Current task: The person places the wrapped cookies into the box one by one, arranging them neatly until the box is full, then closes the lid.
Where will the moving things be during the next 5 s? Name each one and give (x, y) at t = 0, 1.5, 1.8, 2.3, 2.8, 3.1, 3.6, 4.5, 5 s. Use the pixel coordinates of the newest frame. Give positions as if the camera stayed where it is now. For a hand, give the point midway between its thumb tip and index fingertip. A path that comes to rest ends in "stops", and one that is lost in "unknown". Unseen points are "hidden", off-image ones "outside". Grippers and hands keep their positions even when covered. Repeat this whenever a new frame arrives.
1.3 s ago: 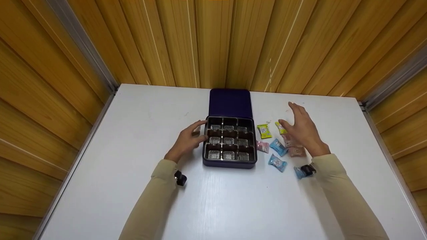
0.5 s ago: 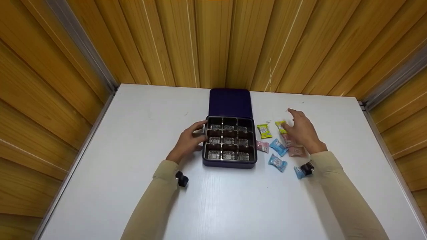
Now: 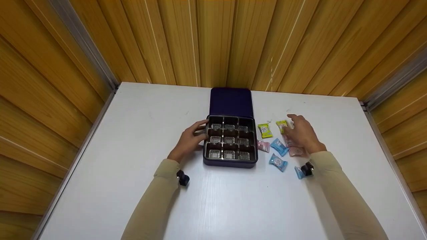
yellow wrapped cookie: (283, 127) (282, 125) (285, 124) (286, 123) (286, 123) (286, 123) (284, 122) (275, 120) (270, 120)
right hand: (289, 123) (285, 128) (287, 128) (288, 127) (289, 126) (289, 126) (287, 125) (279, 122) (273, 122)

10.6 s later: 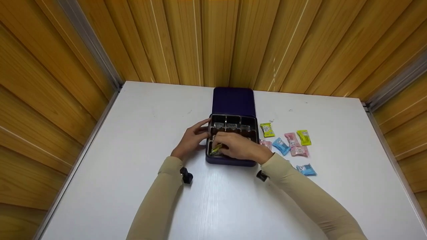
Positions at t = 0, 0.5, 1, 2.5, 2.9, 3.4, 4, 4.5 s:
right hand: (219, 153) (220, 153) (220, 153) (226, 145) (234, 139) (246, 133) (256, 130) (266, 128)

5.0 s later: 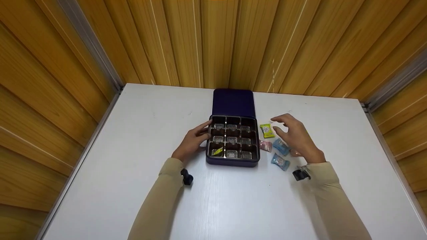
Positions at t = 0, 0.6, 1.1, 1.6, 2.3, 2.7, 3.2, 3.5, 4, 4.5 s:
right hand: (276, 126) (288, 124) (296, 124) (303, 125) (307, 134) (305, 138) (306, 139) (306, 138) (309, 137) (312, 136)

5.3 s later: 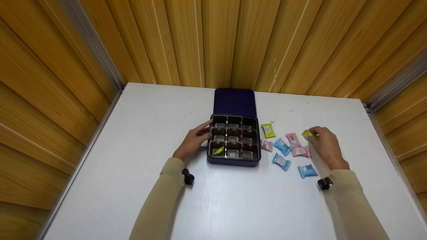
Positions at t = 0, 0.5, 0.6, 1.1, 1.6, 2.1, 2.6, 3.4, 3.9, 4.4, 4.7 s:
yellow wrapped cookie: (310, 135) (309, 134) (309, 134) (308, 132) (304, 131) (298, 130) (293, 130) (284, 128) (277, 127) (270, 127) (267, 127)
right hand: (314, 136) (314, 136) (313, 136) (312, 134) (307, 132) (301, 132) (296, 131) (288, 130) (280, 129) (274, 129) (271, 130)

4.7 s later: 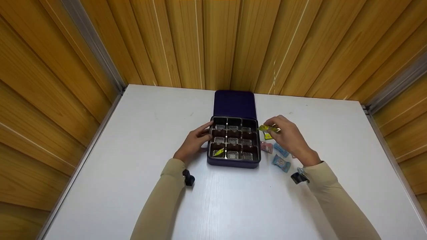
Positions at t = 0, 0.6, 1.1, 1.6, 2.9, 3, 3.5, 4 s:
yellow wrapped cookie: (267, 129) (258, 132) (250, 137) (244, 143) (235, 150) stops
right hand: (271, 131) (262, 134) (254, 140) (247, 146) (237, 155) stops

